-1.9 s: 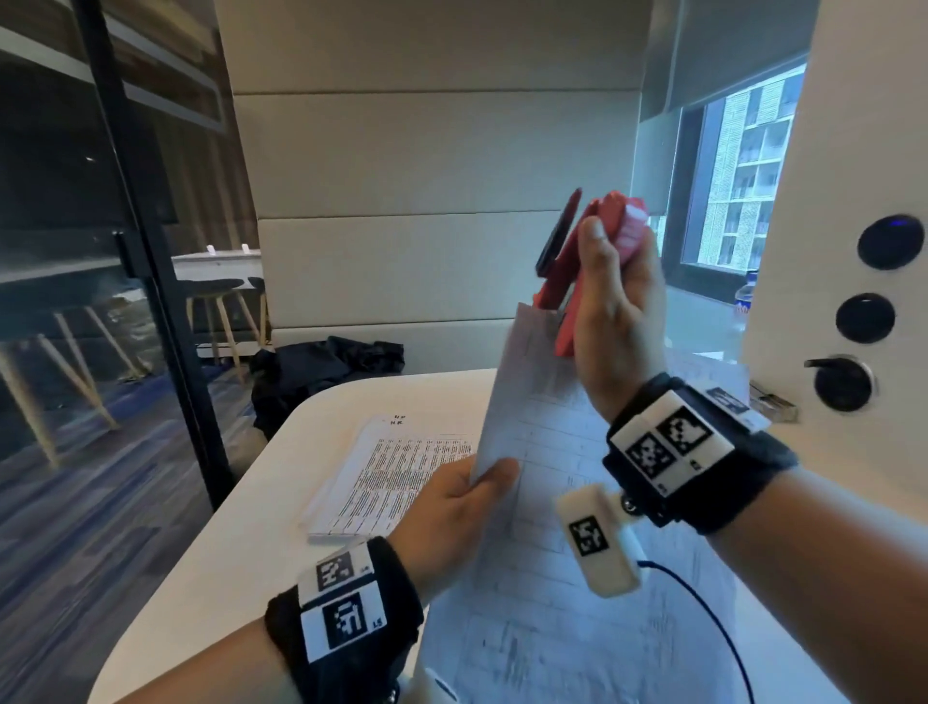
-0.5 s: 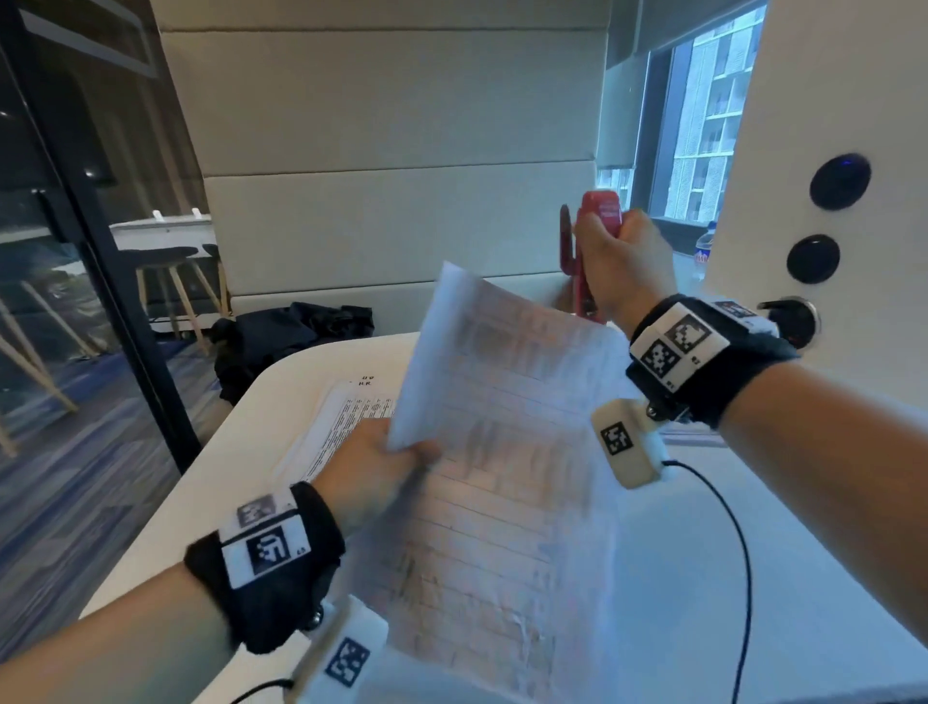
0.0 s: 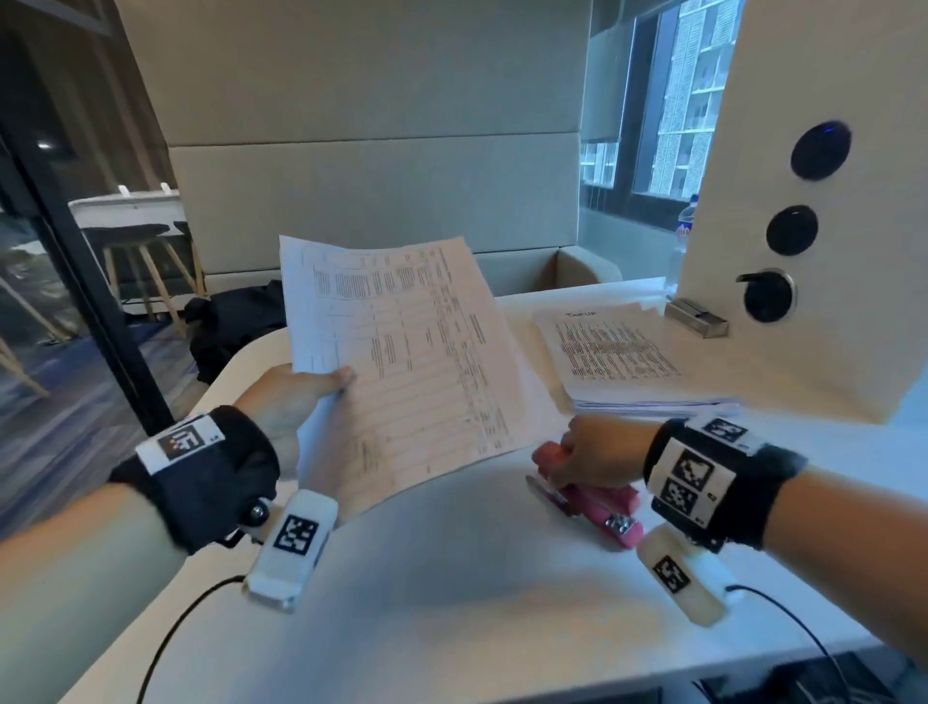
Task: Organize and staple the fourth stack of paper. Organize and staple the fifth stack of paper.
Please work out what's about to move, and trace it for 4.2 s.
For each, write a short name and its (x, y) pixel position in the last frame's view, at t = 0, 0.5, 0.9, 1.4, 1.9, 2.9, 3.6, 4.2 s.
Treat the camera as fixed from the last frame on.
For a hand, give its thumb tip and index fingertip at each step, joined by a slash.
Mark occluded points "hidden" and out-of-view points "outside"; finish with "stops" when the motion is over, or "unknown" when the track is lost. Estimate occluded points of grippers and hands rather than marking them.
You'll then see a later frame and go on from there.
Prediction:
set of lightly printed form sheets: (406, 363) (431, 342) (570, 306) (589, 357) stops
set of table sheets marked H.R.: (331, 406) (331, 406) (331, 406) (331, 406) (360, 400) (359, 479) (348, 465) (370, 459)
left hand: (355, 374)/(358, 370) (386, 347)/(381, 345) (410, 374)/(407, 387) (350, 435)/(340, 439) (364, 448)/(364, 443) (314, 462)/(295, 444) (326, 372)/(314, 366) (345, 455)/(326, 440)
right hand: (543, 464)/(574, 478) (518, 366)/(509, 383) (626, 345)/(623, 341) (642, 367)/(644, 379) (516, 395)/(539, 381) (436, 526)/(427, 518) (428, 527)/(421, 516) (419, 557)/(424, 535)

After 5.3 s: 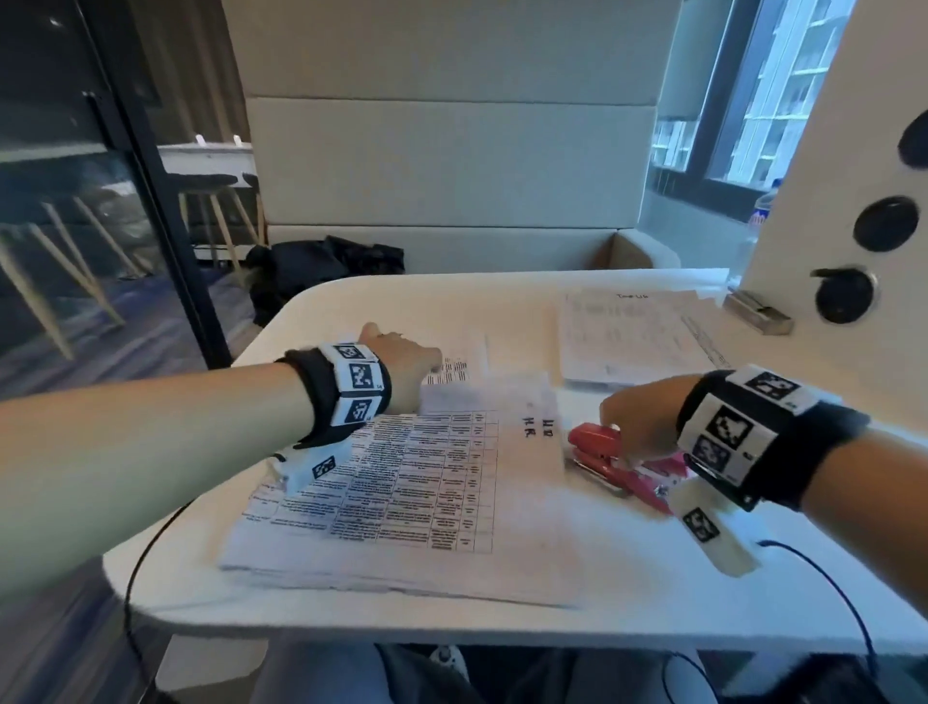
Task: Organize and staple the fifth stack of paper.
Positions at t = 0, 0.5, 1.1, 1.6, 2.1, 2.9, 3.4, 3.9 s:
red stapler: (624, 464) (569, 457) (529, 476) (510, 480) (507, 488) (546, 485) (558, 468) hidden
set of table sheets marked H.R.: (413, 486) (422, 526) stops
left hand: (429, 406)/(430, 381) (519, 536)/(528, 423) (525, 543)/(529, 434) (528, 536)/(530, 471) (528, 543)/(533, 458) (528, 544)/(531, 442) (512, 547)/(519, 419) (513, 550)/(523, 437)
right hand: (616, 459)/(620, 438) (561, 457)/(555, 444) (535, 492)/(509, 462) (515, 496)/(494, 469) (522, 489)/(508, 473) (501, 502)/(507, 472) (527, 491)/(552, 458) (510, 484)/(508, 473)

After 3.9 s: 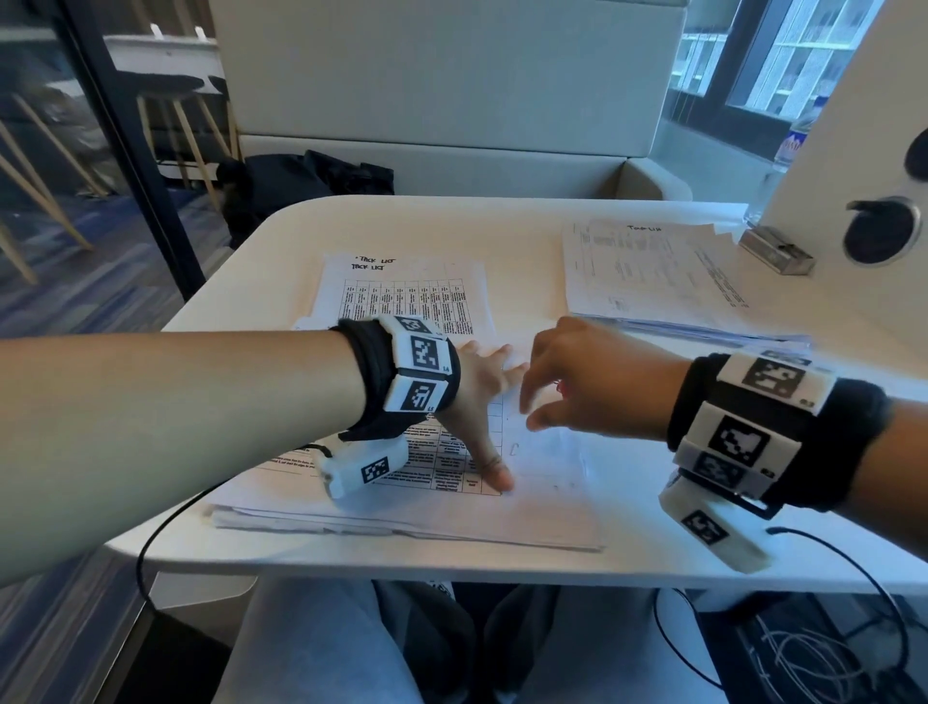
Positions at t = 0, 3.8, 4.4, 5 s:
red stapler: hidden hidden (605, 375) (567, 374)

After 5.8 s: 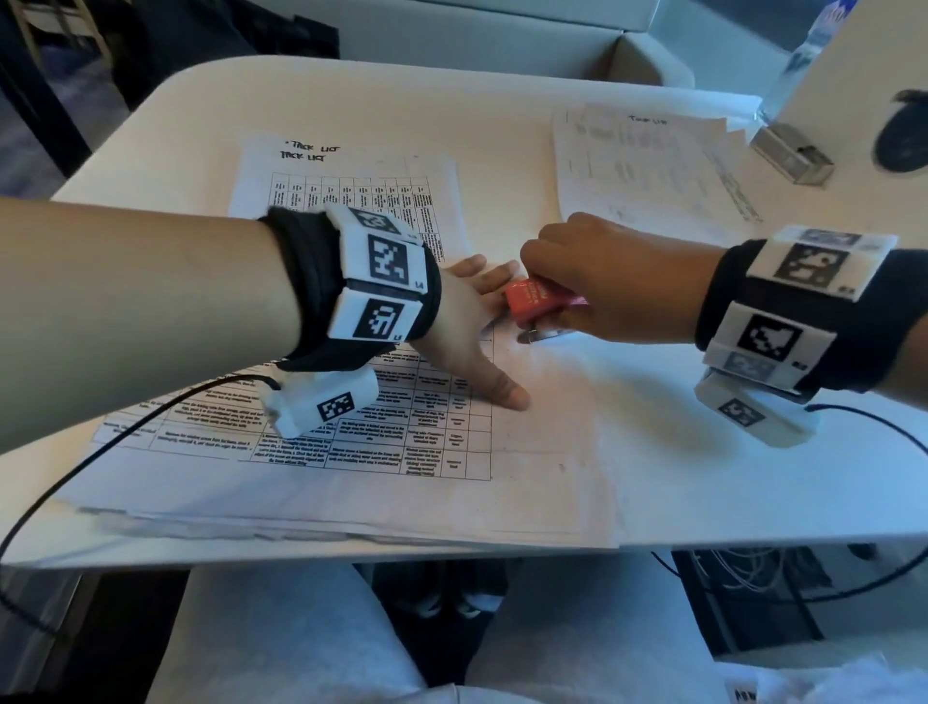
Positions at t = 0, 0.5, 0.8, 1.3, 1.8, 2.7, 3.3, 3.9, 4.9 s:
red stapler: (542, 303) (534, 309) (528, 323) (569, 315) (593, 315) (580, 334) stops
left hand: (534, 402)/(542, 278) (536, 398)/(542, 276) (535, 402)/(534, 282) (533, 406)/(539, 274) (532, 402)/(525, 270) (509, 420)/(514, 272) (532, 361)/(514, 346) (516, 334)/(496, 340) unknown
right hand: (528, 325)/(544, 288) (530, 328)/(543, 288) (535, 321)/(530, 297) (520, 324)/(544, 293) (526, 324)/(556, 317) (534, 367)/(551, 283) (537, 405)/(549, 321) (536, 407)/(551, 326) unknown

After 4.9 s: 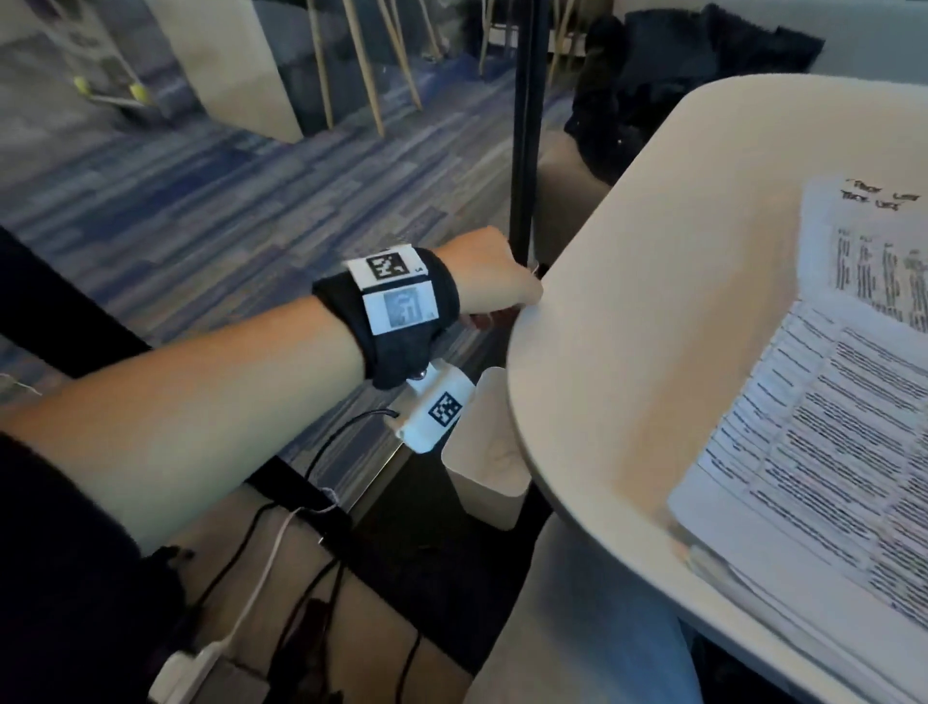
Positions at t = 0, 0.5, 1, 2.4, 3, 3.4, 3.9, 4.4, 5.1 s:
set of table sheets marked H.R.: (826, 486) (826, 486) (826, 486) (826, 486) outside outside hidden hidden hidden

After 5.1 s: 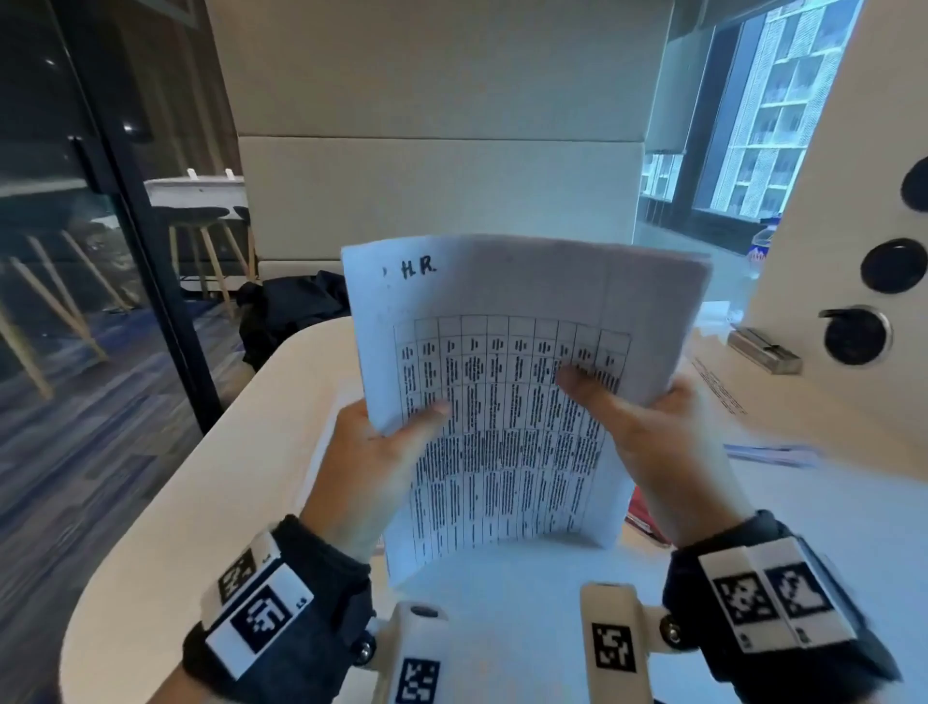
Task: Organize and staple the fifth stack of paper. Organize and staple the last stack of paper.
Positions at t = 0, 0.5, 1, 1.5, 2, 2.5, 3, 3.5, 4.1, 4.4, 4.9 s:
red stapler: (642, 515) (657, 507) (655, 373) (591, 205) (530, 247) (545, 266) (627, 450) (610, 533) stops
set of table sheets marked H.R.: (515, 406) (479, 422) (494, 416) (558, 491) (590, 541) (539, 516) (458, 386) (492, 371) (550, 327) (611, 341) (624, 388)
left hand: (449, 395)/(457, 404) (427, 413)/(414, 435) (412, 402)/(420, 406) (479, 430)/(463, 480) (488, 452)/(464, 504) (468, 438)/(454, 490) (387, 371)/(404, 367) (423, 367)/(441, 359) (446, 323)/(456, 343) (427, 353)/(433, 378) (410, 405)/(401, 417)
right hand: (564, 374)/(571, 364) (638, 522)/(653, 477) (655, 308)/(640, 358) (611, 179)/(597, 179) (543, 192)/(507, 276) (534, 201)/(531, 276) (591, 404)/(610, 452) (566, 490)/(577, 487) (617, 370)/(603, 367) (658, 392)/(652, 386) (672, 417)/(678, 443)

